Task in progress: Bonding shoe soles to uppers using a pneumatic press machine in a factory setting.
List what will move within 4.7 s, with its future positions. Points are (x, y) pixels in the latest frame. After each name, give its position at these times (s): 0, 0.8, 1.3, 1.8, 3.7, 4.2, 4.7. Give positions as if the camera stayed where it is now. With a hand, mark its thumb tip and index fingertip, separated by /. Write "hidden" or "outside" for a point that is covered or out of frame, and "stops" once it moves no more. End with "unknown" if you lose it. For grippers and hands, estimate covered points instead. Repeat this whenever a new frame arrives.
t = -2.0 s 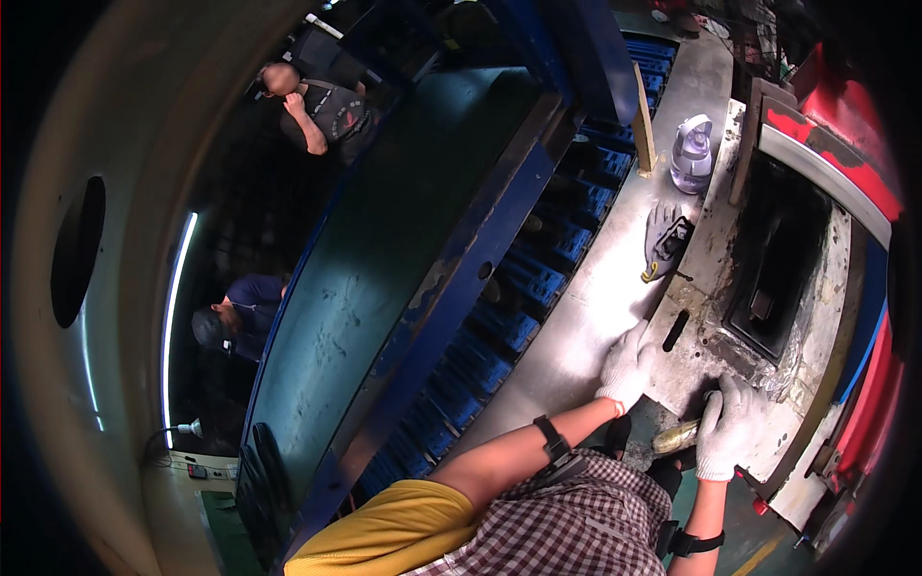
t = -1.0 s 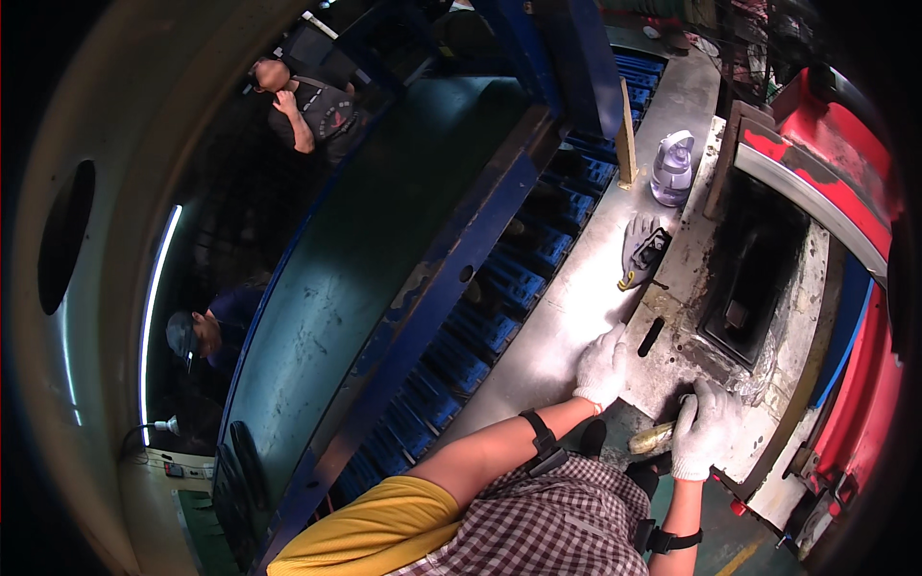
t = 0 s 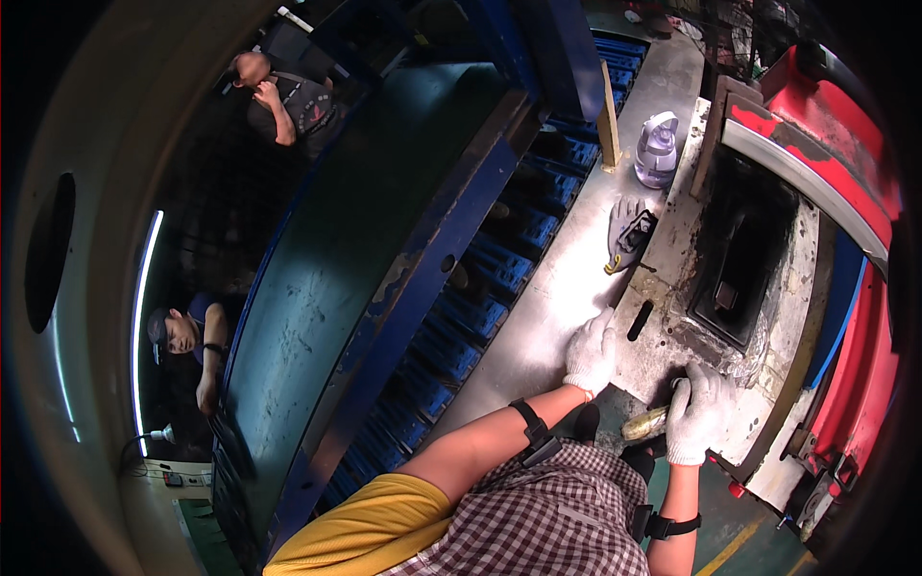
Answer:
red press lid with handle: (817, 148) (817, 148) hidden hidden (835, 219) (782, 261) (782, 274)
black shoe on a last: hidden hidden hidden (388, 382) (738, 263) (712, 285) hidden
left hand: (610, 331)/(607, 311) (609, 331)/(607, 310) (428, 371)/(403, 372) (373, 371)/(387, 371) unknown
right hand: (687, 383)/(694, 366) (690, 382)/(695, 365) (698, 380)/(699, 363) (707, 386)/(707, 367) (759, 256)/(765, 248) (710, 282)/(730, 254) (725, 296)/(748, 274)

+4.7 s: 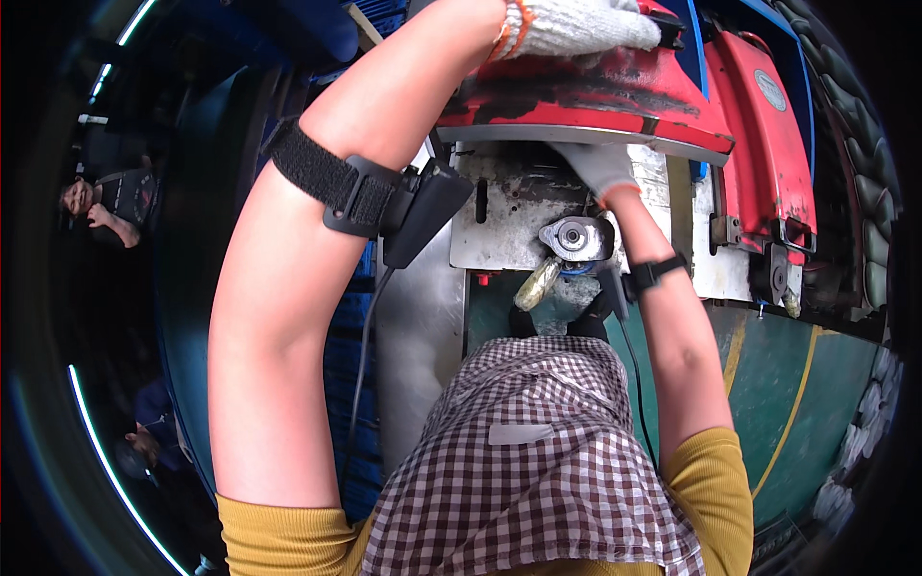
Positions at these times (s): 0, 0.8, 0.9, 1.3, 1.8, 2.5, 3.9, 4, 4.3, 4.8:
red press lid with handle: (591, 84) (559, 94) (559, 95) (564, 90) (564, 142) stops
red press lid with handle: (761, 144) (761, 144) (761, 144) (761, 144) (761, 144) (787, 148) hidden hidden hidden hidden
metal latch with tape-wrapped lever: (562, 255) (561, 260) (563, 262) (589, 255) (585, 243) stops
black shoe on a last: hidden hidden hidden hidden hidden hidden (361, 301) (355, 303) (315, 288) (316, 269)
left hand: (652, 44)/(612, 55) (601, 208)/(586, 198) (602, 209)/(586, 199) (606, 207)/(581, 195) (671, 181)/(676, 165) (790, 248)/(817, 233) (355, 314)/(353, 303) (352, 311)/(348, 303) (314, 282)/(298, 281) (345, 293)/(317, 297)
right hand: (557, 139)/(573, 110) (558, 271)/(524, 265) (556, 262)/(520, 265) (658, 285)/(638, 284) (797, 298)/(803, 295) (765, 294)/(766, 290) (609, 338)/(588, 311) (606, 347)/(587, 321) (633, 365)/(628, 351) (618, 387)/(618, 380)

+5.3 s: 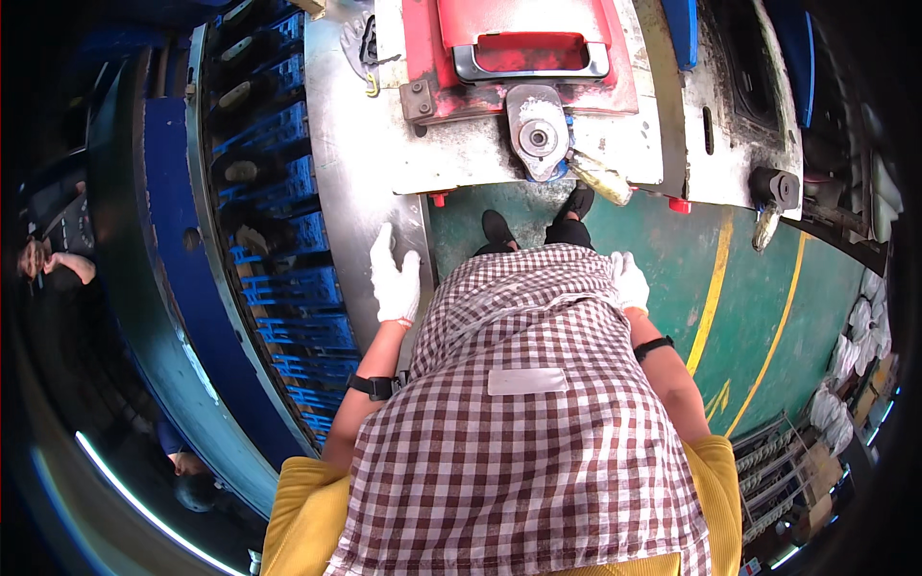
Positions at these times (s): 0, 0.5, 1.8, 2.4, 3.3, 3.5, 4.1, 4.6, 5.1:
left hand: (411, 257)/(385, 226) (450, 295)/(445, 304) (423, 292)/(419, 293) (402, 313)/(346, 305) (404, 306)/(339, 293) (403, 306)/(340, 291) (396, 292)/(338, 286) (619, 300)/(625, 234) (672, 285)/(648, 262)
right hand: (614, 254)/(621, 257) (603, 252)/(603, 254) (508, 509)/(452, 516) (545, 139)/(555, 102) (529, 145)/(549, 109) (527, 144)/(547, 109) (544, 128)/(557, 99) (676, 8)/outside (633, 37)/(635, 19)

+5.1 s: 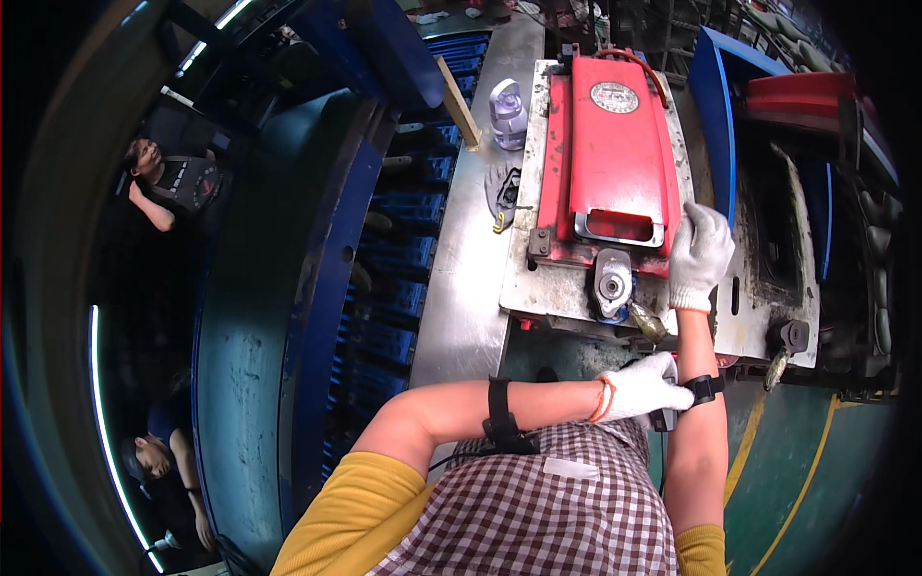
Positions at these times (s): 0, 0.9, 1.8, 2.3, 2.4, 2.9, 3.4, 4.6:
red press lid with handle: (807, 104) (807, 104) (807, 104) (807, 104) (807, 104) (807, 104) (807, 104) (805, 194)
black shoe on a last: hidden (340, 412) (326, 436) (402, 376) (422, 360) (726, 280) (777, 197) hidden
left hand: (691, 400)/(675, 389) (353, 398)/(336, 415) (323, 432)/(330, 429) (407, 421)/(408, 404) (407, 420)/(414, 395) (687, 331)/(669, 265) unknown
right hand: (687, 220)/(690, 206) (663, 307)/(664, 296) (682, 311)/(685, 297) (647, 320)/(650, 311) (634, 322)/(634, 306) (747, 327)/(743, 280) (766, 234)/(784, 209) (760, 384)/(749, 376)

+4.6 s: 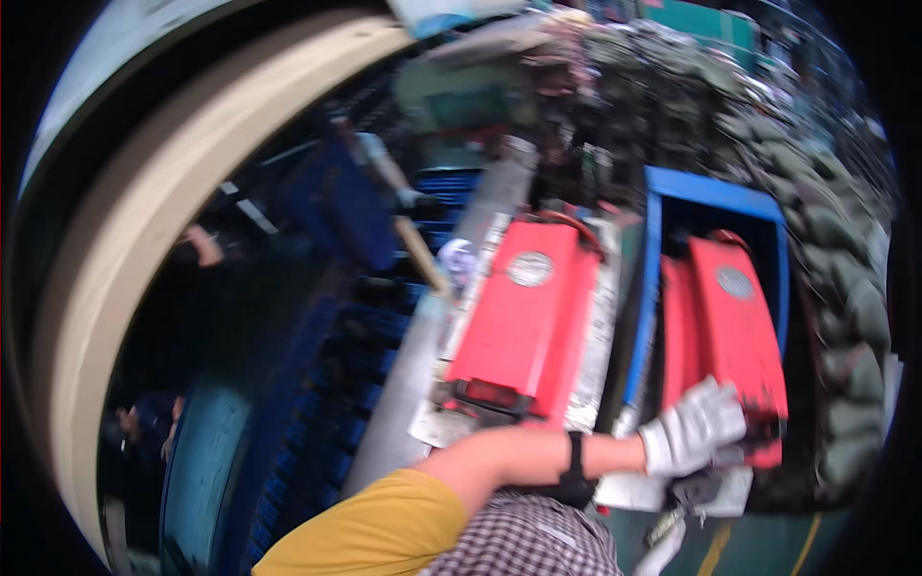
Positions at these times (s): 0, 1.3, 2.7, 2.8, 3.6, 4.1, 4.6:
red press lid with handle: (728, 343) (711, 359) stops
dark metal latch with tape-wrapped lever: (687, 504) (702, 490) stops
left hand: (704, 445)/(736, 420) (528, 408)/(530, 397) (536, 426)/(521, 406) stops
right hand: (679, 521)/(671, 513) (610, 495)/(607, 495) (503, 455)/(513, 455) stops

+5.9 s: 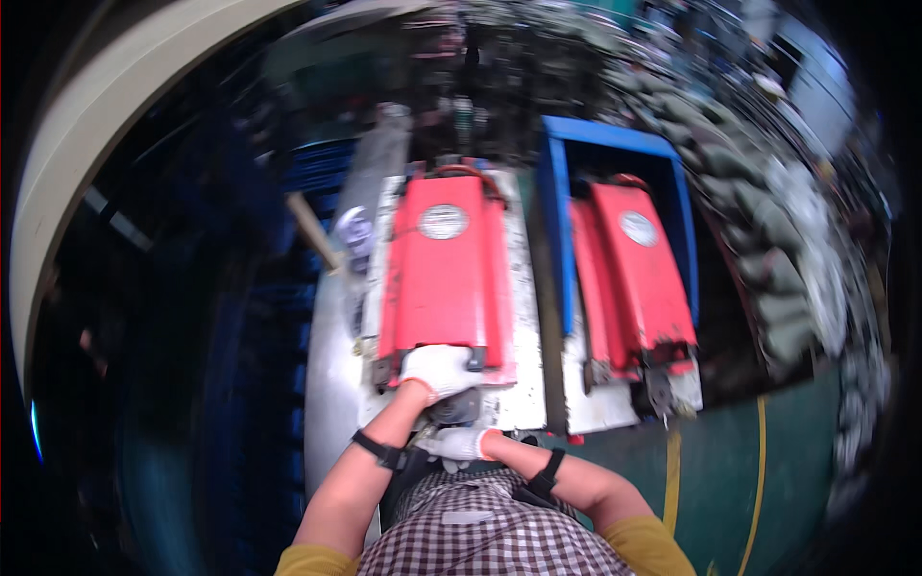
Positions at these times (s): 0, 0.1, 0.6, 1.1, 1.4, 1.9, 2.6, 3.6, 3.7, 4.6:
red press lid with handle: (444, 276) (453, 278) (482, 277) (471, 204) (467, 207) (444, 212) (444, 212) hidden hidden hidden
black shoe on a last: hidden hidden hidden (472, 282) (420, 289) (416, 328) (302, 441) hidden hidden hidden
left hand: (484, 380)/(459, 370) (476, 379)/(453, 364) (461, 325)/(448, 297) (416, 223)/(398, 176) (380, 220)/(383, 177) (328, 366)/(347, 346) (295, 436)/(293, 438) (267, 458)/(248, 471) (266, 474)/(248, 491) (276, 521)/(283, 509)
right hand: (413, 442)/(434, 464) (418, 443)/(438, 458) (527, 419)/(524, 433) (444, 338)/(476, 300) (412, 326)/(437, 282) (421, 335)/(425, 306) (458, 388)/(460, 368) (470, 385)/(467, 367) (470, 385)/(467, 367) (473, 384)/(472, 373)

